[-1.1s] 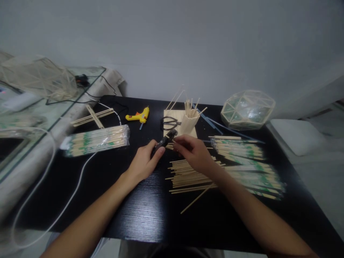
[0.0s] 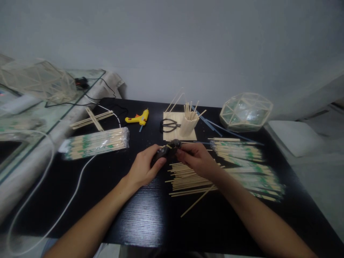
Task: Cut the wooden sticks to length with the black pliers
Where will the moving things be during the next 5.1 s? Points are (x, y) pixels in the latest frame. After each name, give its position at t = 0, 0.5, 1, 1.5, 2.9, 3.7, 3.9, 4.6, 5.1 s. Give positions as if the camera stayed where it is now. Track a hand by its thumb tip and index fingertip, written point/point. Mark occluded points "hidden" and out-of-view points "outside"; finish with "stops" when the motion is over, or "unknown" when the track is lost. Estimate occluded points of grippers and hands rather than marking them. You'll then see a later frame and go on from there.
black pliers: (168, 150) (168, 152) (167, 149) (164, 145) (170, 154) (168, 163) (169, 162) (164, 148) (164, 149)
thin wooden stick: (170, 148) (170, 151) (171, 148) (171, 147) (187, 172) (197, 192) (196, 189) (174, 145) (172, 145)
left hand: (165, 158)/(165, 155) (165, 161)/(169, 156) (165, 158)/(164, 160) (163, 152)/(160, 157) (166, 158)/(162, 165) (163, 166)/(168, 163) (162, 166)/(165, 163) (163, 154)/(157, 160) (163, 155)/(162, 153)
right hand: (174, 151)/(181, 163) (176, 155)/(176, 164) (176, 152)/(176, 160) (173, 149)/(170, 152) (183, 138)/(170, 152) (174, 156)/(181, 163) (176, 147)/(174, 162) (172, 150)/(176, 148) (171, 151)/(175, 152)

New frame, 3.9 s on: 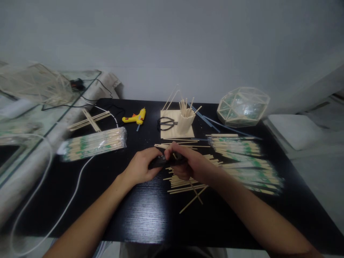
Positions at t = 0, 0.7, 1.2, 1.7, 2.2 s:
black pliers: (166, 160) (161, 146) stops
thin wooden stick: (191, 185) (169, 142) (167, 142) (166, 143) (164, 145)
left hand: (160, 163)/(162, 161) (160, 152)/(154, 158) (160, 152)/(159, 151) stops
right hand: (171, 144)/(170, 159) (168, 147)/(172, 145) (166, 148)/(171, 149) (166, 149)/(169, 151) (167, 149)/(170, 156)

